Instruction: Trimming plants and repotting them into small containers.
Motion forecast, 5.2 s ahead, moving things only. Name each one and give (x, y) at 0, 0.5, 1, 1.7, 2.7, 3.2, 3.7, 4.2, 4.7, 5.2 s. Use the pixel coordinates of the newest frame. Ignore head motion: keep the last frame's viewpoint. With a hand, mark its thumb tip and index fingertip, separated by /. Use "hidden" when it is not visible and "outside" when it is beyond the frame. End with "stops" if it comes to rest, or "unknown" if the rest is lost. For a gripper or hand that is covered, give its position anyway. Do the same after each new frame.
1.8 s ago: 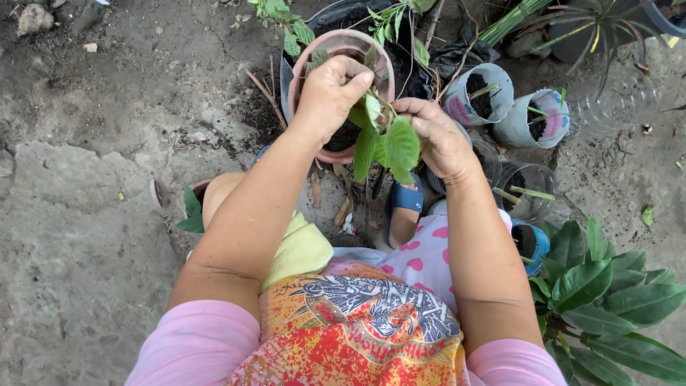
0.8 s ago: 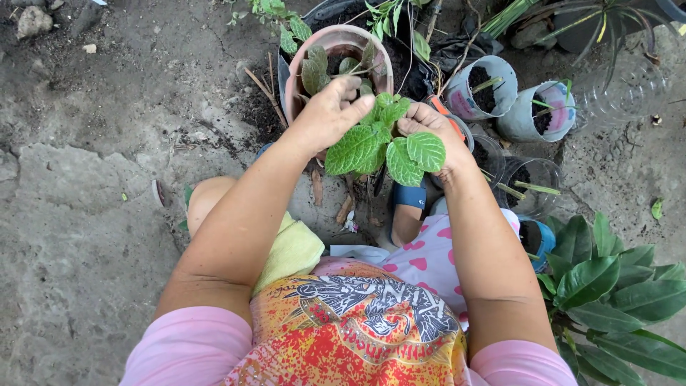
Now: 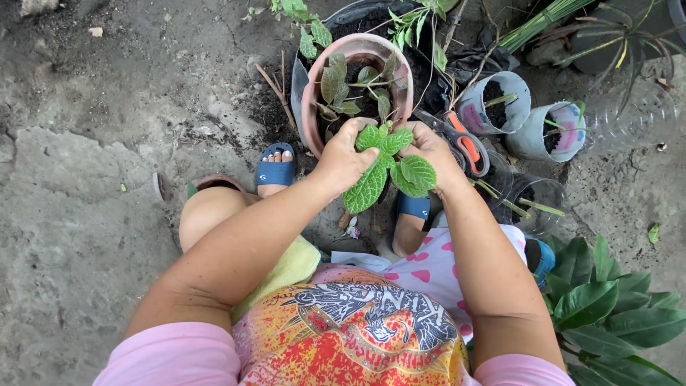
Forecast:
bright green leafy cutting: (386, 161) (373, 154) (366, 157) (363, 159) (371, 151) (357, 148) (358, 137) (352, 147) (354, 140) (341, 143)
left hand: (377, 151)/(377, 124) (363, 139)/(362, 115) (356, 144)/(355, 122) (347, 144)/(353, 114) (349, 173)/(361, 147) (343, 163)/(349, 150) (351, 163)/(353, 153) (349, 165)/(349, 161) (337, 170)/(340, 153) (339, 168)/(343, 157)
right hand: (398, 146)/(394, 134) (409, 127)/(409, 127) (381, 161)/(381, 128) (383, 155)/(378, 132) (385, 146)/(384, 126) (371, 144)/(370, 130) (366, 116)/(355, 108) (356, 138)/(354, 139) (377, 118)/(357, 115) (358, 139)/(357, 141)

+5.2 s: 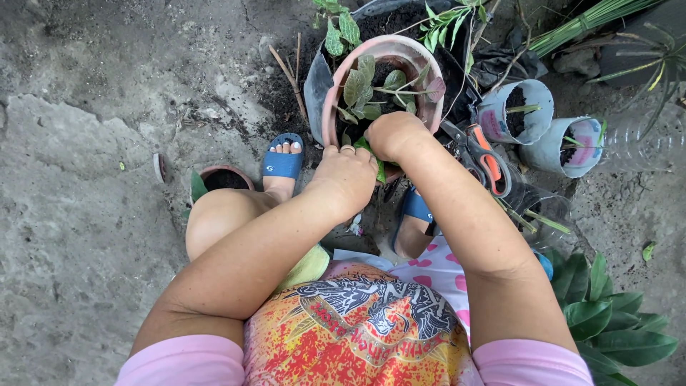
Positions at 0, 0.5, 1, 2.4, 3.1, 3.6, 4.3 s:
bright green leafy cutting: (372, 157) (375, 164) (371, 171) stops
dull green leafy cutting: (337, 25) (337, 25) (337, 25) (342, 4) (359, 19) (446, 54) (463, 59)
left hand: (362, 178)/(365, 166) (361, 175)/(360, 165) (341, 127)/(339, 120) (331, 13)/(322, 4) outside (435, 37)/(437, 13) (409, 85)/(416, 71)
right hand: (381, 146)/(378, 147) (376, 150)/(368, 142) (378, 144)/(371, 143) (387, 150)/(379, 135) (447, 85)/(448, 65) (413, 94)/(423, 72) (452, 86)/(447, 76)

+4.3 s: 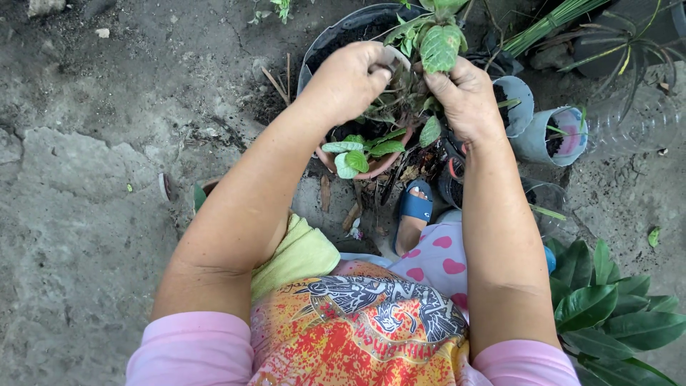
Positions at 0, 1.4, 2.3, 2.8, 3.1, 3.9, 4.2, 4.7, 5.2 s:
dull green leafy cutting: (434, 48) (401, 19) (361, 38) (361, 39) (353, 34) (351, 31) (350, 29) (355, 34) (359, 35)
left hand: (386, 75)/(392, 63) (358, 50)/(360, 34) (356, 62)/(357, 55) (345, 66)/(339, 12) (349, 59)/(345, 27) (348, 59)/(347, 29) (347, 60)/(348, 28) (345, 60)/(348, 32) (347, 57)/(347, 34)
right hand: (426, 74)/(422, 66) (394, 38)/(401, 28) (383, 68)/(377, 54) (382, 73)/(378, 65) (380, 70)/(377, 55) (355, 102)/(360, 95) (352, 108)/(352, 87) (358, 104)/(360, 93) (404, 113)/(400, 97)

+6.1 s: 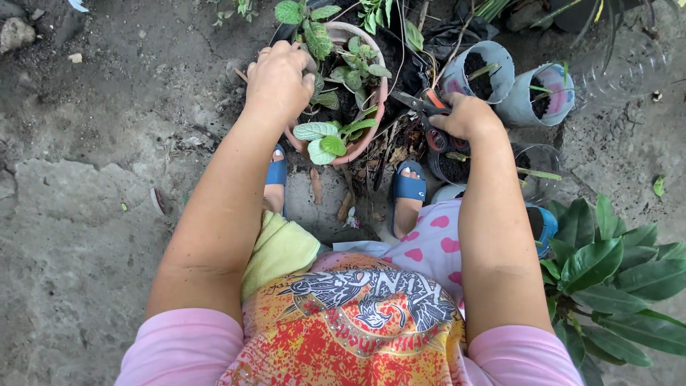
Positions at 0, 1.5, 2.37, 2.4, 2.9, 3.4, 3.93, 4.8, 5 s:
orange-handled trowel: (435, 100) (429, 92) (427, 94) (427, 95) (434, 99) (447, 105) (474, 101) (330, 60) (317, 53)
gray and orange scissors: (427, 114) (418, 126) (418, 126) (418, 126) (418, 126) (418, 126) (418, 126) (402, 121) (401, 119)
left hand: (310, 80)/(309, 70) (320, 91)/(325, 86) (331, 103)/(333, 99) (331, 103)/(333, 99) (322, 101)/(328, 98) (323, 100)/(326, 96) (359, 80)/(364, 73) (341, 57)/(348, 70) (324, 45)/(333, 56)
right hand: (433, 119)/(447, 94) (429, 123)/(433, 107) (428, 109)/(435, 103) (430, 104)/(438, 98) (428, 110)/(441, 95) (444, 123)/(460, 108) (476, 139)/(474, 128) (388, 143)/(415, 100) (391, 148)/(408, 105)

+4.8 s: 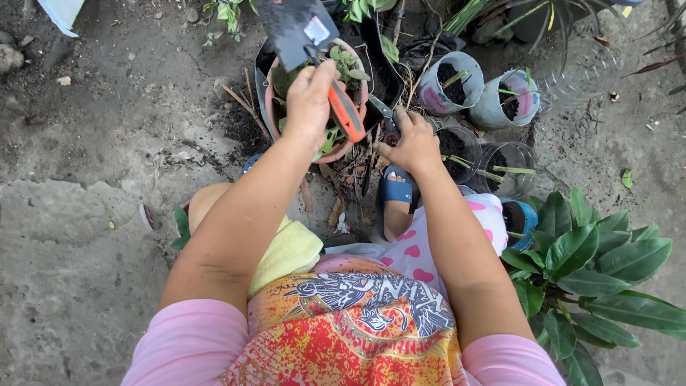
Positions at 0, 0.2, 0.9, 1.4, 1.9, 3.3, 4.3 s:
orange-handled trowel: (319, 66) (308, 60) (313, 62) (297, 52) (353, 65) (393, 114) (383, 111)
gray and orange scissors: (388, 118) (387, 119) (395, 80) (377, 67) (391, 73) stops
left hand: (329, 62)/(336, 75) (314, 52)/(322, 63) (319, 57)/(326, 71) (301, 50)/(309, 62) (359, 78)/(365, 68) (308, 96)/(314, 87) (307, 104)/(313, 96)
right hand: (376, 143)/(398, 103) (379, 149)/(392, 110) (403, 116)/(406, 79) (386, 95)/(383, 66) (363, 117)/(369, 85) (396, 127)/(404, 123) (377, 124)/(386, 116)

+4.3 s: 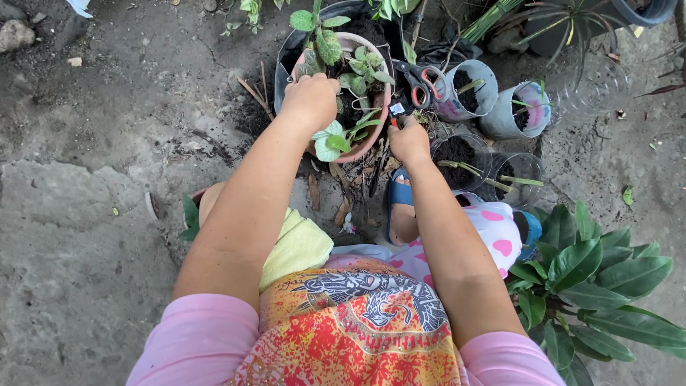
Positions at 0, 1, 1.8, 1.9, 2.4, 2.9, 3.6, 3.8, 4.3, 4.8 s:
orange-handled trowel: (398, 114) (409, 145) (423, 154) (425, 149) (395, 118) (345, 92) (433, 121) (401, 105) (399, 109) (397, 113)
left hand: (325, 104)/(331, 95) (337, 115)/(332, 112) (339, 125)/(320, 125) (340, 128)/(321, 125) (336, 132)/(317, 124) stops
right hand: (391, 126)/(400, 119) (409, 159)/(412, 150) (444, 187)/(443, 167) (441, 178)/(441, 159) (416, 137)/(413, 111) (363, 138)/(379, 121) (458, 135)/(451, 122) (428, 118)/(426, 112) (412, 119)/(412, 113) (395, 126)/(401, 121)

